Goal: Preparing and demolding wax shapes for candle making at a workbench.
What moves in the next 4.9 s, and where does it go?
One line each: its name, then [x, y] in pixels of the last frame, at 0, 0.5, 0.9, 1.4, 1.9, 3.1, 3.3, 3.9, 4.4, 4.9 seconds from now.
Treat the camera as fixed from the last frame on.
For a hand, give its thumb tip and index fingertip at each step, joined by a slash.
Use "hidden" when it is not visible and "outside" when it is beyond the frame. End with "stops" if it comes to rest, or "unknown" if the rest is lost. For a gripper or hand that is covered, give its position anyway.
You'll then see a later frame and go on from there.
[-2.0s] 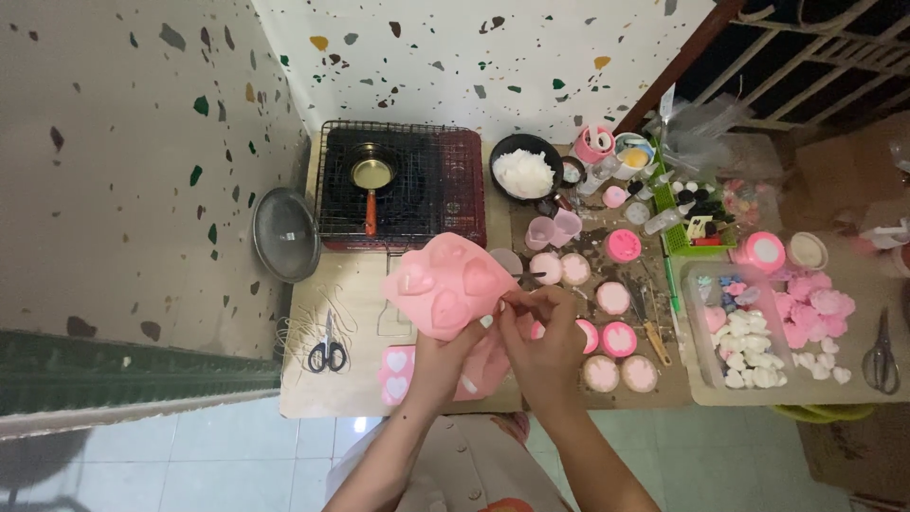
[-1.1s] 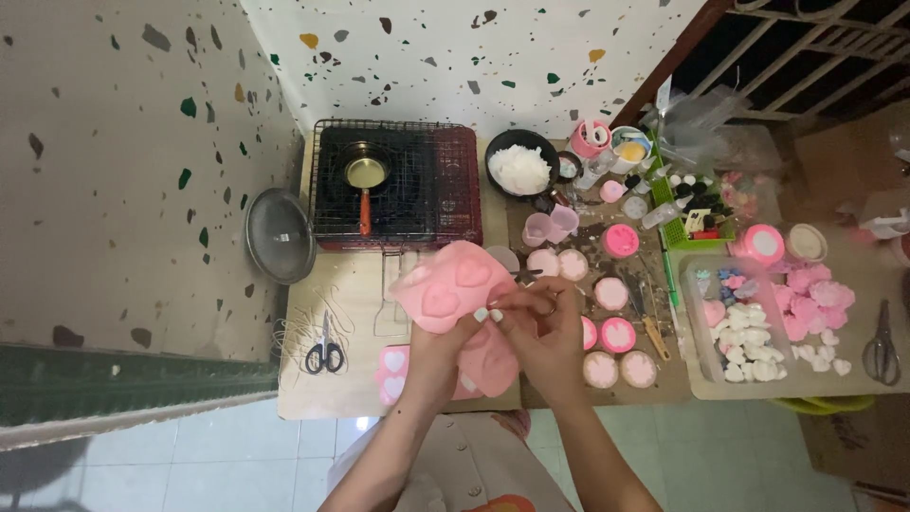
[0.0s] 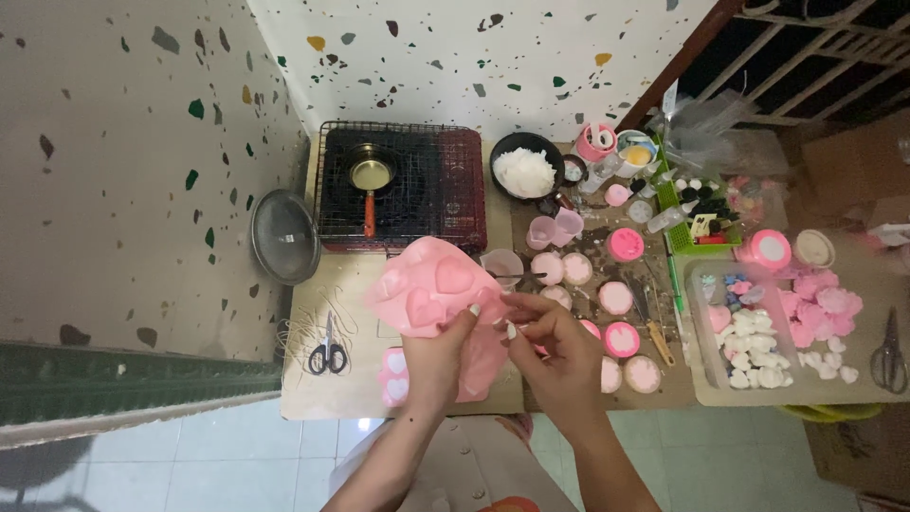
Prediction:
empty pink silicone heart mold: [448, 306] [444, 303] [443, 296] [440, 290] [443, 294] [453, 300] [455, 299] [451, 305] [455, 305] [471, 308]
left hand: [472, 310]/[448, 284] [471, 311]/[455, 284] [473, 312]/[463, 286] [477, 318]/[475, 301] [477, 316]/[469, 292] [482, 322]/[475, 292] [480, 323]/[483, 299] [476, 323]/[475, 304] stops
right hand: [515, 332]/[526, 335] [507, 312]/[495, 299] [502, 314]/[536, 292] [499, 309]/[538, 300] [496, 313]/[534, 299] [502, 308]/[540, 290] [505, 307]/[542, 287] [508, 308]/[535, 289] [503, 306]/[528, 288] [530, 315]/[533, 286]

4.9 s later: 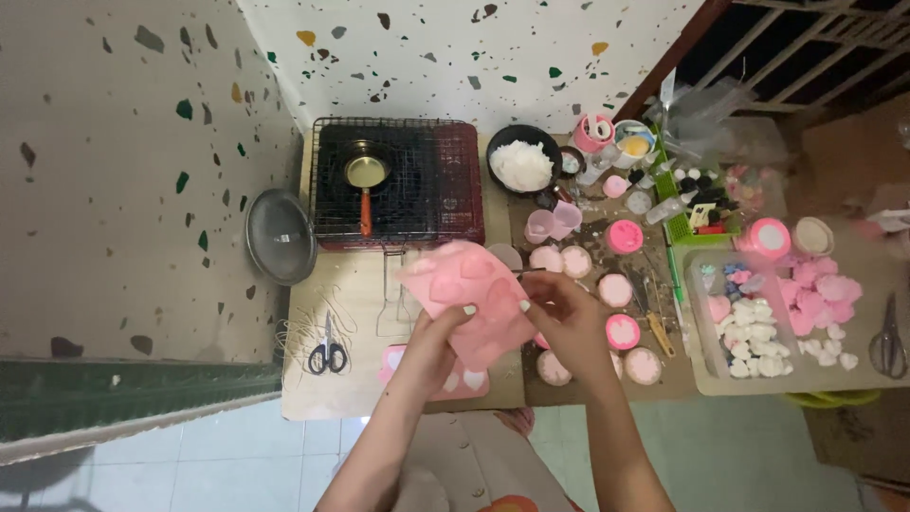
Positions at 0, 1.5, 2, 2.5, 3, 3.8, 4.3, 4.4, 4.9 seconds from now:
empty pink silicone heart mold: [468, 300] [456, 285] [463, 286] [443, 283] [446, 282] [452, 280] [454, 282] [450, 283] [450, 288]
left hand: [464, 312]/[469, 291] [459, 317]/[456, 292] [469, 321]/[462, 299] [471, 324]/[470, 306] [478, 328]/[474, 302] [476, 328]/[472, 310] [478, 330]/[475, 309] [479, 333]/[476, 307] [467, 336]/[481, 315]
right hand: [527, 306]/[529, 277] [504, 370]/[502, 366] [557, 324]/[555, 312] [494, 315]/[524, 294] [492, 312]/[517, 294] [494, 315]/[509, 293] [493, 312]/[515, 292] [491, 314]/[513, 292] [503, 311]/[525, 288]

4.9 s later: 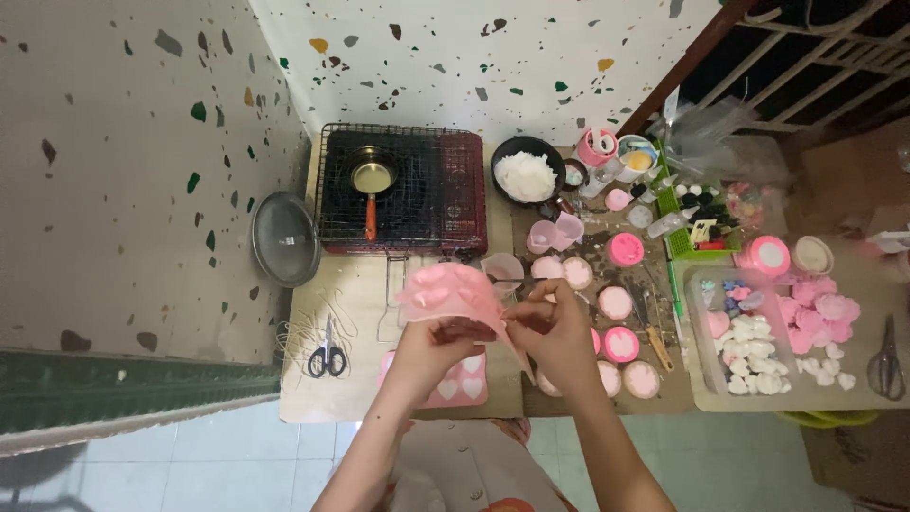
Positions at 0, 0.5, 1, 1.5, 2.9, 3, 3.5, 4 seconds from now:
empty pink silicone heart mold: [458, 299] [457, 298] [471, 297] [478, 293] [467, 293] [468, 298] [506, 300] [540, 299]
left hand: [473, 346]/[488, 326] [481, 340]/[483, 333] [484, 335]/[487, 323] [484, 334]/[488, 317] [489, 328]/[485, 303] [484, 330]/[478, 307] [509, 317]/[503, 299] [537, 315]/[527, 292]
right hand: [509, 323]/[532, 301] [505, 330]/[525, 307] [513, 333]/[538, 308] [514, 343]/[538, 312] [505, 330]/[522, 304] [513, 334]/[523, 312] [661, 357]/[663, 350] [640, 333]/[639, 332]

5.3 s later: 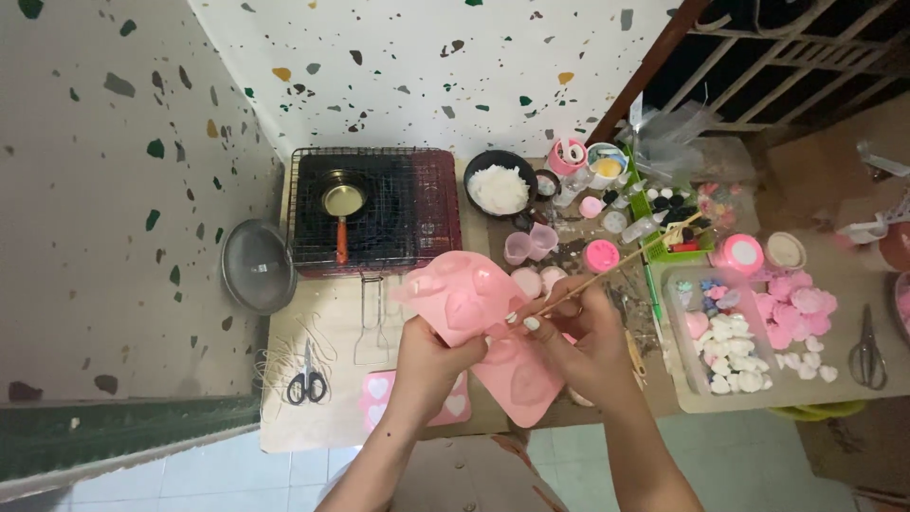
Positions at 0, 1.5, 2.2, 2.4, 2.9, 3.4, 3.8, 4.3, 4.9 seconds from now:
empty pink silicone heart mold: [481, 324] [480, 335] [479, 335] [479, 336] [483, 325] [481, 313] [473, 301] [470, 301] [514, 375]
long wooden skewer: [597, 277] [591, 288] [589, 291] [580, 295] [582, 300] [511, 318] [506, 288] [478, 312] [574, 370]
left hand: [484, 342]/[486, 321] [481, 351]/[485, 332] [483, 348]/[484, 334] [485, 348]/[486, 330] [486, 336]/[486, 323] [483, 338]/[486, 322] [487, 339]/[489, 322] [476, 335]/[480, 321] [484, 382]/[508, 389]
right hand: [533, 322]/[553, 300] [530, 331]/[547, 311] [521, 336]/[532, 318] [513, 339]/[521, 323] [527, 332]/[536, 316] [523, 354]/[517, 339] [502, 334]/[507, 331] [492, 336]/[496, 326] [546, 383]/[556, 394]

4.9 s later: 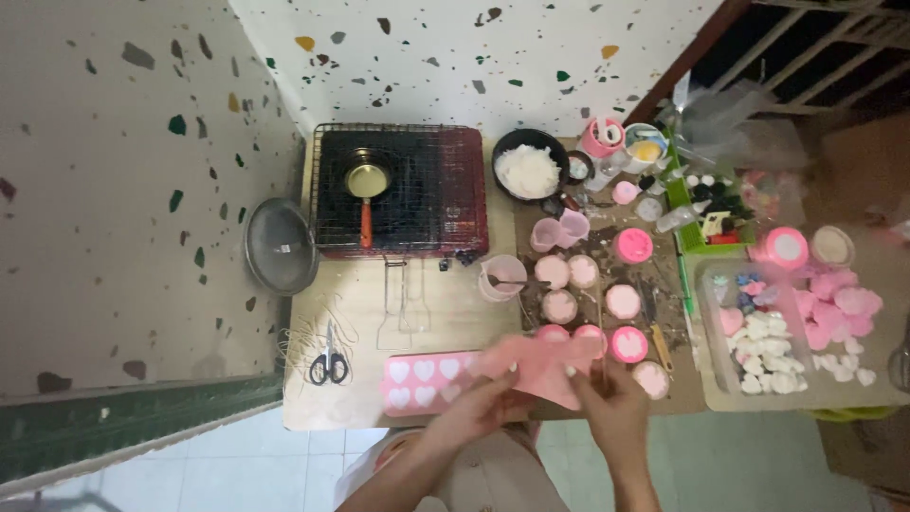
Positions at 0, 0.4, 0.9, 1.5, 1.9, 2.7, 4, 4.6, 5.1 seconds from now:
empty pink silicone heart mold: [540, 364] [502, 357] [473, 334] [444, 323] stops
long wooden skewer: [604, 363] [464, 407] [453, 356] [443, 313] [437, 286] stops
left hand: [509, 369]/[532, 377] [477, 320]/[517, 329] [429, 340]/[425, 317] [399, 329]/[388, 310] [402, 329]/[404, 318] [418, 343]/[415, 320] [449, 339]/[448, 327] [446, 335]/[444, 325] [452, 339]/[450, 325]
right hand: [574, 374]/[583, 385] [505, 409]/[496, 391] [508, 332]/[517, 324] [486, 323]/[495, 318] [454, 327]/[455, 319] [448, 327]/[452, 323] [455, 338]/[464, 332] stops

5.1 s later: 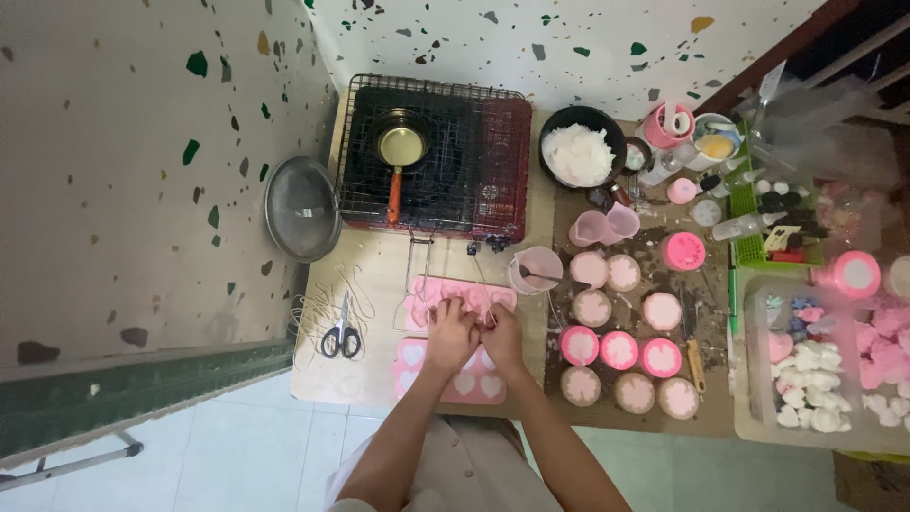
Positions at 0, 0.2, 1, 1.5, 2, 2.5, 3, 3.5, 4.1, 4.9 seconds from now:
pink mold with white wax hearts: [455, 373] [455, 373] [455, 373] [455, 373] [455, 373] [452, 372] [449, 381] [481, 383] [483, 376] [495, 370]
long wooden skewer: [465, 280] [464, 279] [464, 279] [554, 326] [748, 361] [705, 396] stops
left hand: [476, 330]/[474, 315] [473, 335]/[472, 321] [440, 334]/[418, 286] [443, 328]/[419, 285] [394, 356]/[387, 335] [400, 360]/[393, 358] [405, 354]/[405, 355] [445, 351]/[445, 352] [458, 329]/[454, 331] [464, 346]/[461, 342]
right hand: [481, 324]/[490, 323] [479, 324]/[490, 322] [477, 331]/[490, 318] [547, 362]/[550, 357] [713, 381]/[731, 381] [573, 373]/[596, 355] [469, 375]/[467, 369] [449, 345]/[453, 369] [484, 340]/[478, 358] [473, 366]/[469, 378]

